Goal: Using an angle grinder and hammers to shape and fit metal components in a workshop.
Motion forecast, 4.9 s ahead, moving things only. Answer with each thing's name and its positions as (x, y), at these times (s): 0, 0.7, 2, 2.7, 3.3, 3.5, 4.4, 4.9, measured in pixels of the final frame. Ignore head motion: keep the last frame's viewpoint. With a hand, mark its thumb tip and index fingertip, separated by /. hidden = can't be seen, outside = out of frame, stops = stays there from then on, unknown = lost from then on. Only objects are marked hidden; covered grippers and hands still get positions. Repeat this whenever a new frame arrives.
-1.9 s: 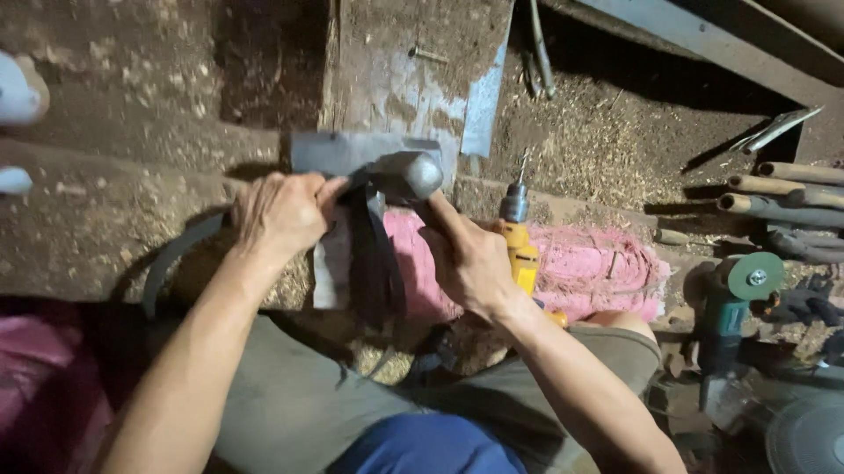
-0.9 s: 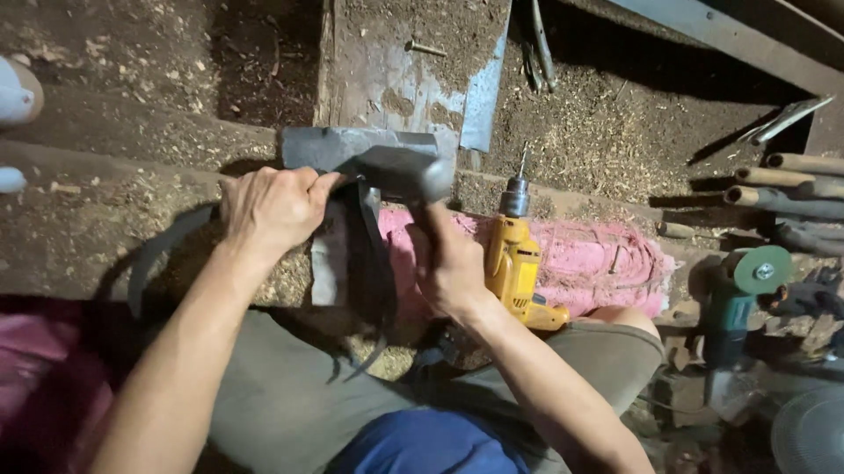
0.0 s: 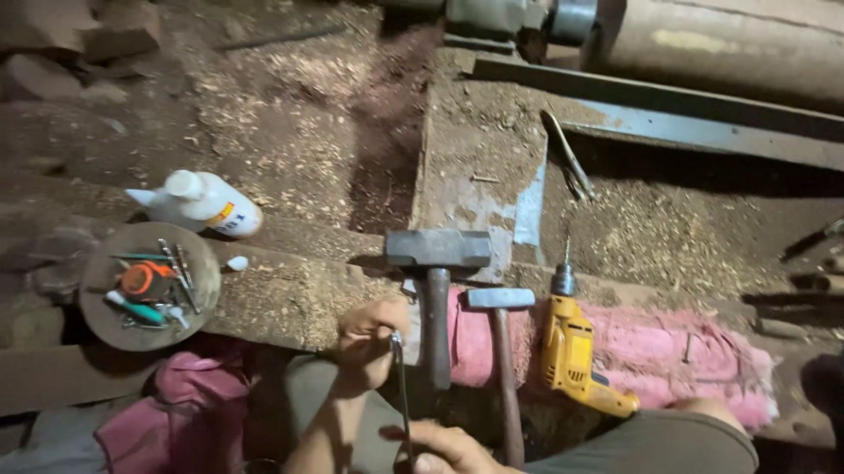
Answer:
small hammer with wooden handle: (501, 332) (501, 332) (501, 332) (501, 332) (501, 332) (501, 332) (511, 333) (507, 299)
curved metal calipers: (400, 365) (392, 387) (437, 372) (395, 342) (420, 299) (429, 297) stops
left hand: (385, 333)/(400, 342) (388, 356)/(406, 358) (419, 370)/(432, 380) (391, 324)/(410, 349) (409, 292)/(407, 308) (419, 287)/(407, 307) (416, 283)/(412, 298) (422, 282)/(413, 293)
right hand: (422, 460)/(395, 434) outside/(383, 471) (455, 449)/(440, 425) outside/(374, 413) (408, 358)/(398, 334) (429, 347)/(414, 328) (503, 353)/(511, 338) (503, 332)/(507, 298)

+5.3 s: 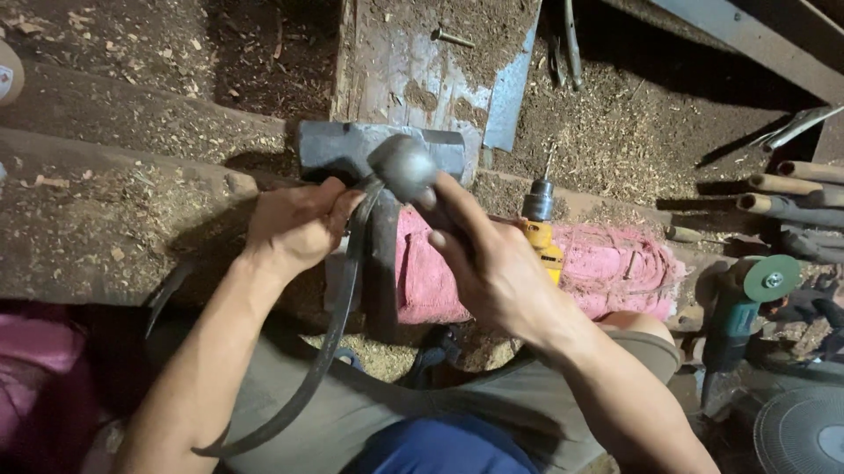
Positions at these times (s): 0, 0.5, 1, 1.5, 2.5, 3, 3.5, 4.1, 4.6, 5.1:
small hammer with wooden handle: (419, 187) (480, 199) (487, 209) (410, 182) (432, 176) (451, 180) (473, 173) (410, 182) (387, 176) (397, 196)
left hand: (359, 195)/(337, 206) (357, 194)/(337, 207) (359, 198)/(339, 206) (358, 197)/(339, 205) (352, 192)/(334, 206) (346, 193)/(322, 204) (338, 195)/(336, 214) (344, 196)/(337, 209) (328, 195)/(321, 212) (334, 195)/(314, 219)
right hand: (439, 241)/(438, 181) (478, 258)/(471, 209) (459, 247)/(449, 199) (442, 228)/(445, 190) (445, 222)/(445, 189) (465, 231)/(463, 218) (490, 248)/(474, 197) (439, 238)/(430, 191) (413, 222)/(407, 187) (428, 248)/(425, 217)

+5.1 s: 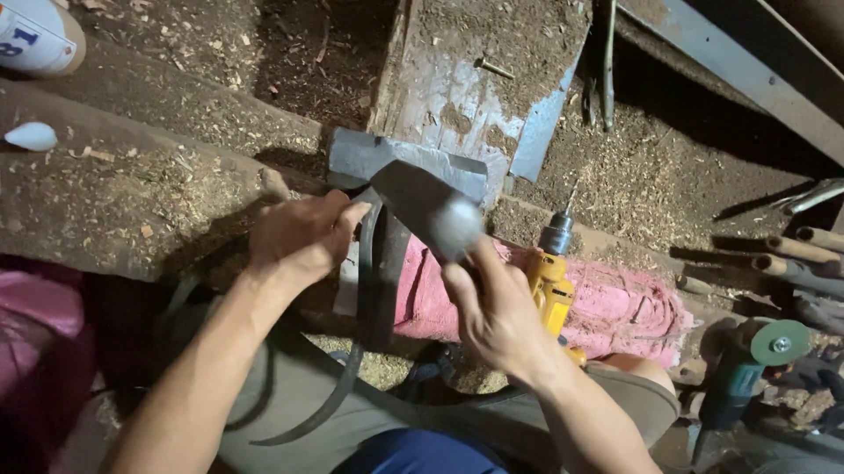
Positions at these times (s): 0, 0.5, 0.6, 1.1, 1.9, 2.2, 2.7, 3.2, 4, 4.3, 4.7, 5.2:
small hammer with wooden handle: (439, 224) (493, 245) (464, 249) (473, 292) (585, 441) stops
curved metal calipers: (369, 224) (366, 214) (366, 222) (343, 270) (415, 352) (415, 346) (451, 280) (430, 332) (439, 279) (450, 266) (457, 255) (464, 249)
left hand: (359, 204)/(336, 224) (357, 203)/(333, 223) (356, 204)/(334, 223) (339, 273)/(357, 292) (392, 396)/(392, 371) (351, 394)/(364, 369) (339, 360)/(352, 370) (281, 382)/(290, 360) (351, 398)/(382, 398) (369, 415)/(408, 426) (371, 391)/(407, 404) (373, 382)/(408, 402)
right hand: (449, 270)/(449, 238) (482, 290)/(475, 253) (455, 274)/(452, 242) (468, 309)/(465, 285) outside/(435, 439) (504, 417)/(478, 390) (493, 373)/(468, 348) (502, 387)/(476, 365) (490, 381)/(457, 363) (500, 382)/(466, 362) (507, 384)/(468, 360) (506, 380)/(467, 355)

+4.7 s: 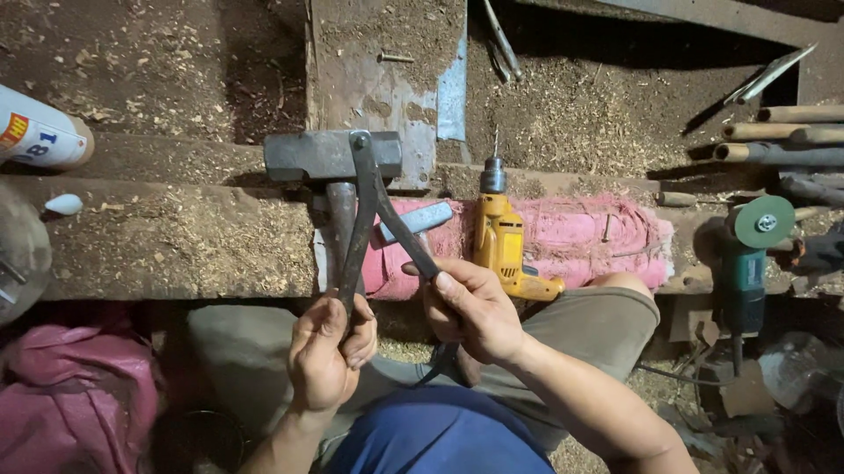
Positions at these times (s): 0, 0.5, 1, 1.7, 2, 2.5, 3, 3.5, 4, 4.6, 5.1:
curved metal calipers: (368, 180) (375, 176) (378, 218) (413, 318) (414, 348) (409, 354) (394, 275) (394, 295) (403, 345) (338, 298) (309, 344)
left hand: (326, 301)/(365, 312) (331, 297)/(365, 311) (282, 321)/(317, 329) (255, 366)/(266, 355) (244, 375)/(248, 363) (265, 368)/(272, 354) (324, 330)/(357, 327) (259, 337)/(279, 333) (240, 369)/(248, 356) (285, 347)/(327, 300) (277, 357)/(309, 322)
right hand: (443, 278)/(410, 269) (443, 276)/(411, 268) (479, 286)/(452, 279) (532, 323)/(507, 309) (541, 330)/(535, 321) (520, 338)/(495, 326) (466, 329)/(435, 316) (499, 319)/(478, 307) (519, 335)/(496, 321) (425, 357)/(403, 337) (388, 398)/(365, 368)

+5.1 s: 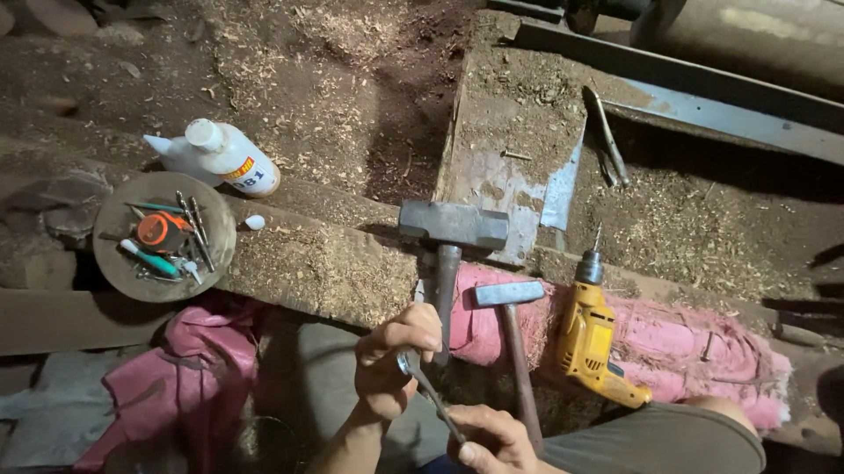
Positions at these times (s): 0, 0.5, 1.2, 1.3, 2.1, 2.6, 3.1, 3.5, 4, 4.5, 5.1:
small hammer with wooden handle: (512, 327) (512, 327) (512, 327) (512, 327) (514, 303) (528, 307) (520, 234) (523, 232) (509, 217) (487, 202) (528, 300)
curved metal calipers: (417, 373) (442, 347) (431, 345) (434, 345) (450, 246) (450, 243) (455, 240) (456, 244) (456, 239) (459, 244) (474, 310)
left hand: (409, 370)/(434, 349) (437, 359)/(437, 347) (406, 333)/(417, 327) (399, 341)/(426, 324) (439, 231)/(425, 248) (440, 228)/(426, 251) (440, 226)/(425, 253) (444, 228)/(426, 254) (442, 223)/(424, 251) (442, 225)/(429, 239) (458, 307)/(441, 308)
right hand: (467, 450)/(449, 415) (419, 437)/(424, 391) (497, 450)/(481, 424) (495, 457)/(481, 425) (494, 323)/(500, 312) (525, 338)/(525, 319) (527, 270)/(519, 236) (528, 272)/(519, 233) (511, 260)/(505, 218) (506, 255)/(502, 216) (515, 341)/(537, 300)

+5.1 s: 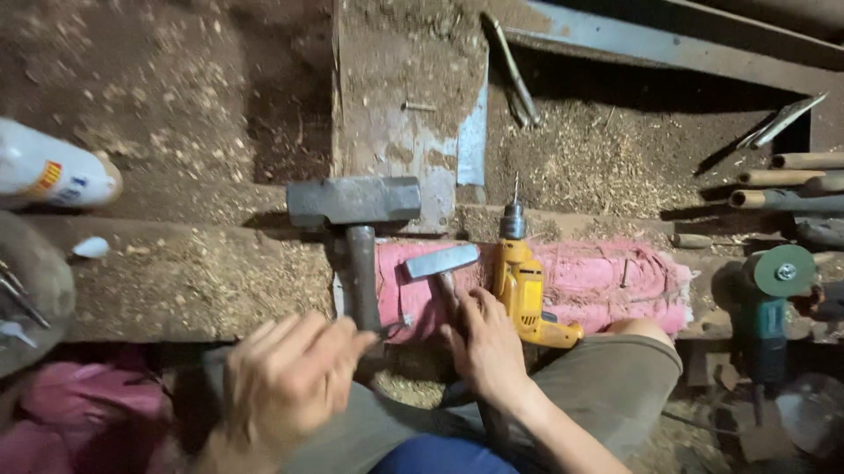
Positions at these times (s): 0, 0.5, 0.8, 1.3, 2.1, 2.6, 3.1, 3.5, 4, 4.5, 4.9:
small hammer with wooden handle: (448, 287) (444, 304) stops
curved metal calipers: (385, 332) (406, 466) outside (371, 403) (386, 362) (395, 369) (355, 311) (381, 314) (388, 336) (391, 316) (398, 326)
left hand: (365, 336)/(346, 337) outside/(367, 438) outside/(368, 456) (324, 416)/(337, 397) (370, 390)/(374, 401) (373, 412)/(411, 361) (347, 360)/(346, 334) (318, 396)/(334, 396) (312, 418)/(318, 409) (363, 425)/(377, 419) (356, 436)/(360, 427)
right hand: (441, 331)/(458, 283) (452, 403)/(427, 371) (443, 409)/(420, 384) (441, 421)/(425, 406) (447, 399)/(432, 386) (418, 347)/(398, 338) (420, 402)/(401, 378) (474, 393)/(443, 387) (504, 381)/(474, 379) (479, 380)/(451, 395) (493, 378)/(465, 394)

